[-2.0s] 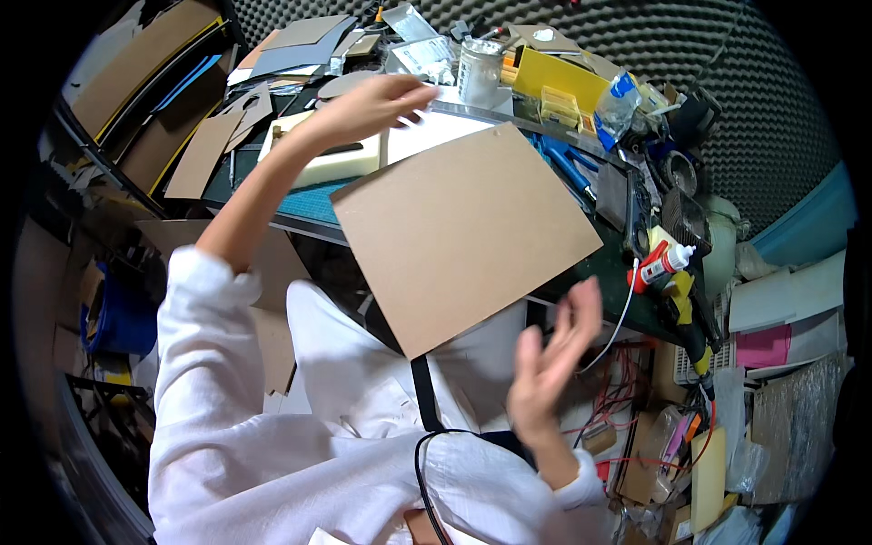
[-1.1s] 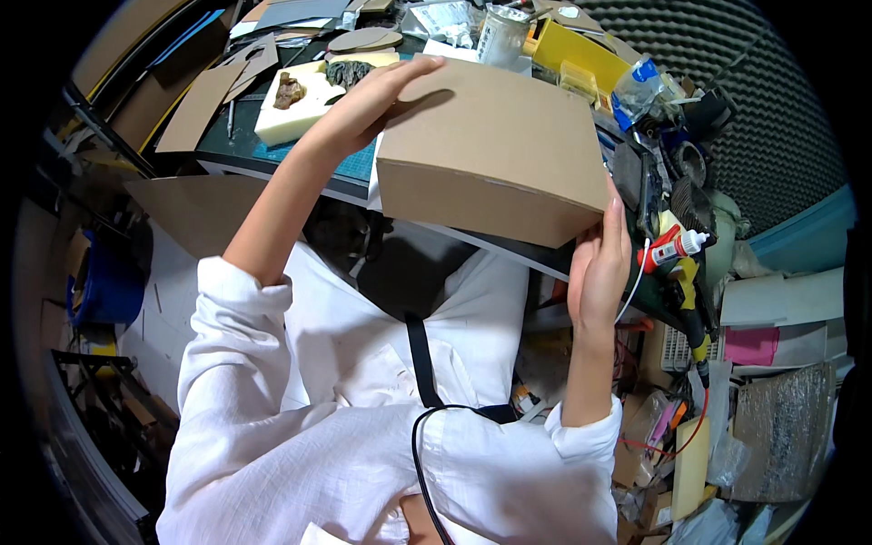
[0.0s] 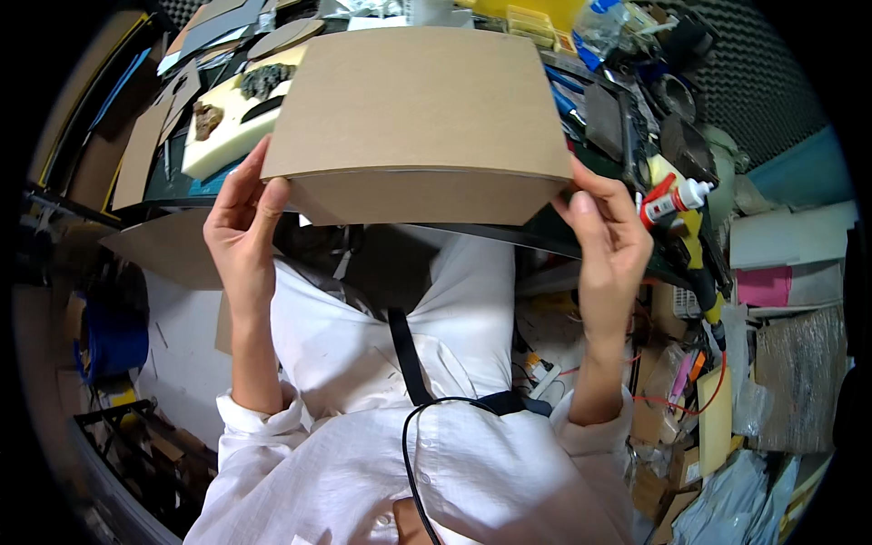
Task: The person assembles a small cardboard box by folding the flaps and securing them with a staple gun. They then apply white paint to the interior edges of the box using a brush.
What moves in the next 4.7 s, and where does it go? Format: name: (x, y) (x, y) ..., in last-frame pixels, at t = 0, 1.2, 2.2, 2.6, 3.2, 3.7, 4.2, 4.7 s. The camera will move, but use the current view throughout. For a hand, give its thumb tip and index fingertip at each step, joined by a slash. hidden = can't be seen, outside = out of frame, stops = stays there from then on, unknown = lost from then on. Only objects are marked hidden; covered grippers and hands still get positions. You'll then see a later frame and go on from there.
brown cardboard box: (420, 125) (418, 122) (416, 125) (441, 116) (407, 118) (417, 118) (416, 115) (401, 118)
left hand: (282, 182)/(266, 145) (283, 191)/(269, 164) (304, 179)/(257, 127) (259, 177)/(277, 156) (300, 189)/(284, 149) (314, 188)/(321, 142) (316, 175)/(320, 135) (278, 187)/(273, 115)
right hand: (579, 195)/(570, 165) (580, 161)/(578, 175) (588, 158)/(574, 138) (603, 159)/(593, 151) (610, 165)/(596, 180) (617, 175)/(608, 187) (608, 167)/(605, 182) (608, 170)/(598, 181)

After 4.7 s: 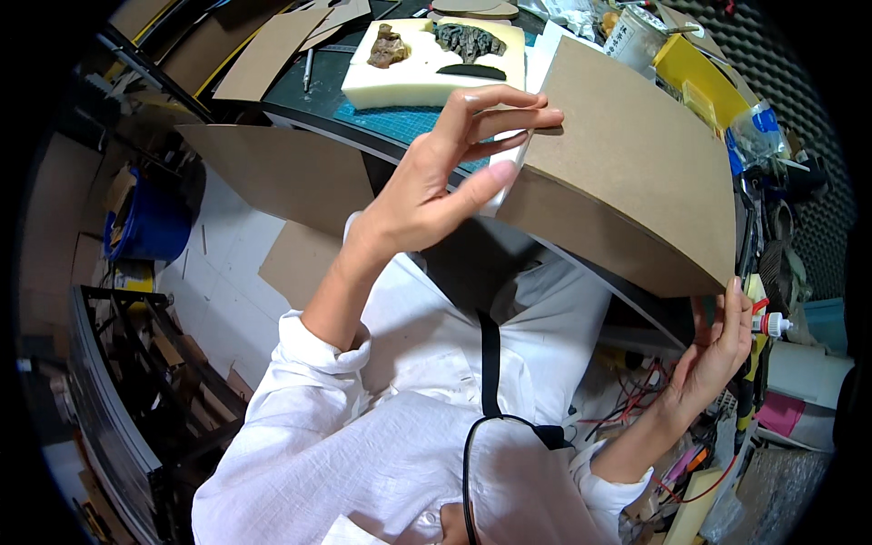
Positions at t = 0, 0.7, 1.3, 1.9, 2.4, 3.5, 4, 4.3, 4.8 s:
brown cardboard box: (624, 166) (635, 174) (626, 164) (624, 163) (619, 166) (611, 171) (602, 185) (598, 189) (601, 195)
yellow-green pneumatic staple gun: (753, 365) (753, 365) (753, 365) (753, 365) (749, 356) (727, 143) (694, 129) stops
left hand: (510, 173)/(533, 97) (511, 177)/(500, 153) (525, 177)/(547, 140) (524, 174)/(546, 146) (526, 174)/(551, 146) (537, 174)/(561, 150) (534, 173)/(551, 147) stops
right hand: (740, 286)/(728, 289) (732, 284)/(720, 289) (740, 290)/(725, 287) (751, 296)/(735, 289) (740, 380)/(766, 352) (721, 139)/(747, 125) (686, 121)/(712, 107) (690, 133)/(720, 110) (675, 107)/(707, 98)

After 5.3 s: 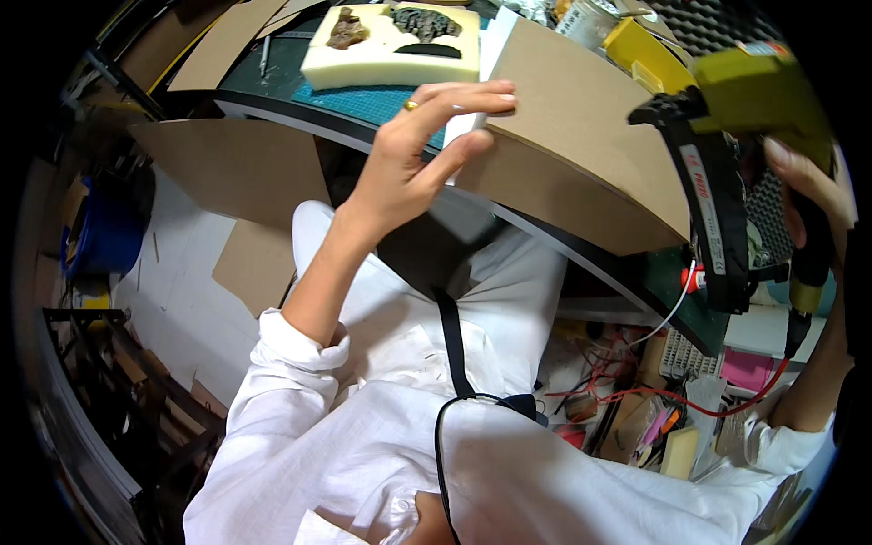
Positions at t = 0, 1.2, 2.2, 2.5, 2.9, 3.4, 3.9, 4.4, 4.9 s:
brown cardboard box: (575, 136) (604, 145) (610, 146) (605, 141) (603, 144) (594, 145) (595, 151) (593, 154) (598, 158)
yellow-green pneumatic staple gun: (747, 143) (769, 251) (763, 245) (773, 235) (757, 196) (730, 171) (723, 165) stops
left hand: (491, 141)/(504, 109) (649, 217)/(672, 198) (652, 221)/(673, 202) (621, 209)/(646, 172) (589, 190)/(599, 138) (569, 174)/(589, 138) (573, 172)/(592, 138) stops
right hand: (762, 137)/(763, 158) (754, 239)/(759, 219) (750, 233)/(759, 212) (766, 229)/(770, 213) (732, 194)/(737, 175) (711, 172)/(722, 143) (706, 166)/(718, 147) (703, 161)/(714, 144) (702, 160)/(720, 144)

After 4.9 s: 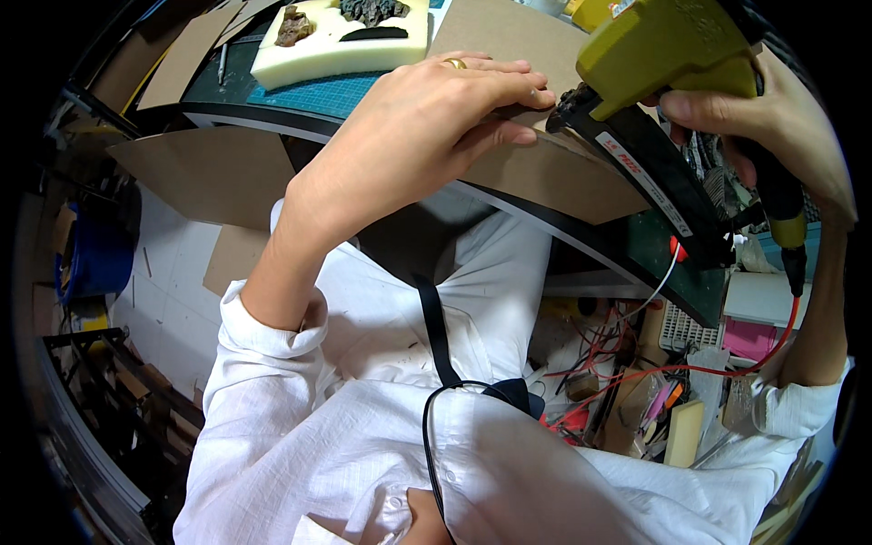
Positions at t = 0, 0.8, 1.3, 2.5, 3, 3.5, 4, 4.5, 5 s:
brown cardboard box: (545, 116) (535, 115) (552, 111) (553, 112) (553, 116) (559, 114) (544, 95) (539, 104) (540, 103)
yellow-green pneumatic staple gun: (674, 93) (663, 90) (718, 138) (716, 140) (715, 142) (740, 146) (758, 360) (705, 285) (715, 271)
left hand: (520, 136)/(542, 95) (516, 136)/(539, 94) (508, 133)/(539, 95) (504, 134)/(532, 96) (507, 134)/(535, 96) (508, 131)/(540, 96) (464, 86)/(426, 44) (418, 105)/(399, 69) (425, 145)/(392, 94)
right hand: (664, 103)/(686, 88) (662, 101)/(682, 92) (706, 147)/(716, 140) (706, 151)/(718, 133) (706, 149)/(714, 126) (736, 151)/(742, 133) (748, 374)/(761, 370) (703, 309)/(716, 280) (702, 295)/(722, 270)

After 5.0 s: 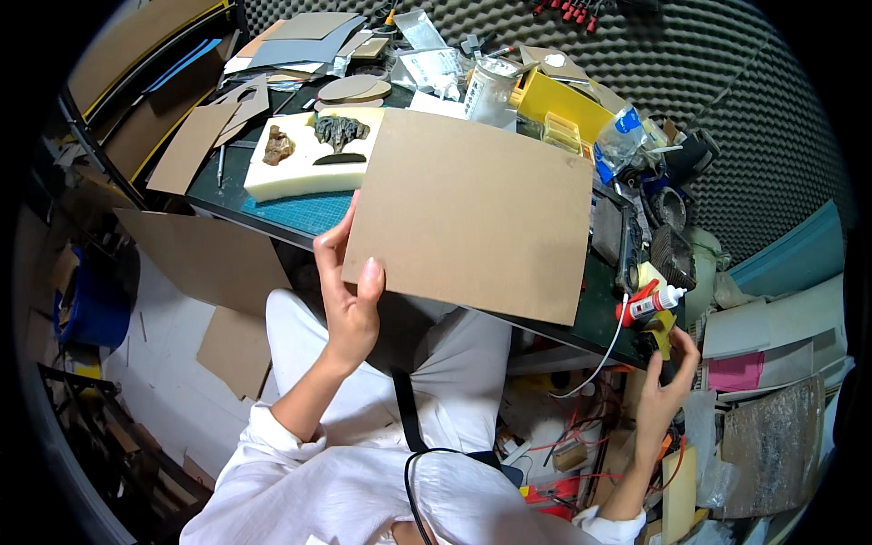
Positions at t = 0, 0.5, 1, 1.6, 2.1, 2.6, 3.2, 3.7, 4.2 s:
brown cardboard box: (470, 218) (475, 271) (470, 206) (472, 199) (464, 213) (451, 214) (450, 215) (440, 223) (439, 225)
yellow-green pneumatic staple gun: (661, 331) (655, 356) (655, 356) (655, 356) (655, 356) (659, 338) (747, 346) (423, 206) (425, 200)
left hand: (377, 263)/(354, 218) (344, 222)/(362, 199) (432, 91)/(431, 89) (548, 285)/(534, 248) (384, 242)/(397, 214) (388, 242)/(411, 219) (383, 243)/(413, 222) (393, 245)/(413, 224) (394, 246)/(411, 223)
right hand: (656, 355)/(674, 327) (637, 291)/(578, 245) (591, 275)/(554, 230) (573, 259)/(556, 232) (637, 291)/(633, 267) (661, 363)/(681, 329) (755, 357)/(760, 343) (505, 203)/(547, 166) (501, 197)/(545, 142)

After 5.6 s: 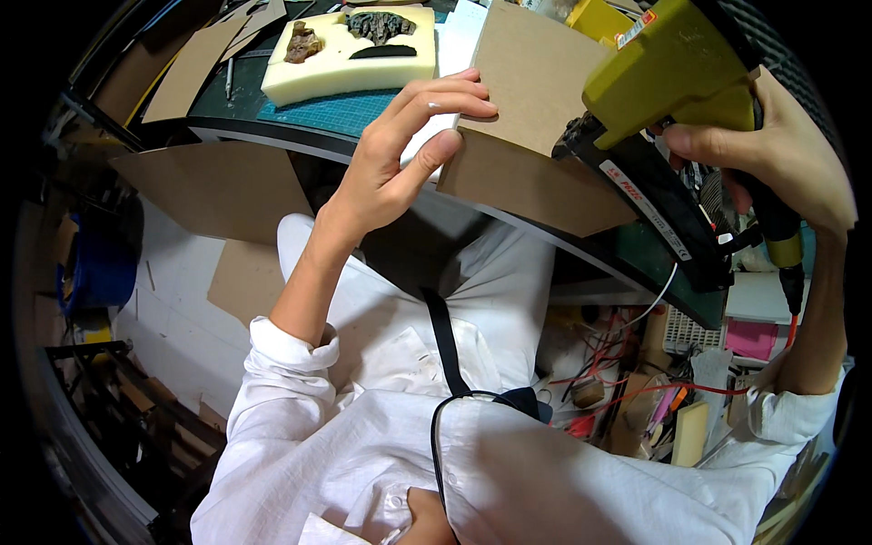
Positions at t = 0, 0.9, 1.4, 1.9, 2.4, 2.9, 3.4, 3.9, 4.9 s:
brown cardboard box: (538, 120) hidden hidden (543, 123) (541, 125) (537, 127) (552, 129) stops
yellow-green pneumatic staple gun: (677, 116) (676, 117) (666, 112) (702, 141) (704, 148) (697, 144) (727, 169) (735, 191) (733, 189)
right hand: (675, 135)/(688, 96) (675, 131)/(695, 81) (667, 125)/(684, 75) (694, 154)/(705, 117) (695, 158)/(706, 125) (693, 156)/(704, 108) (717, 175)/(727, 139) (731, 196)/(743, 162) (732, 203)/(747, 176)

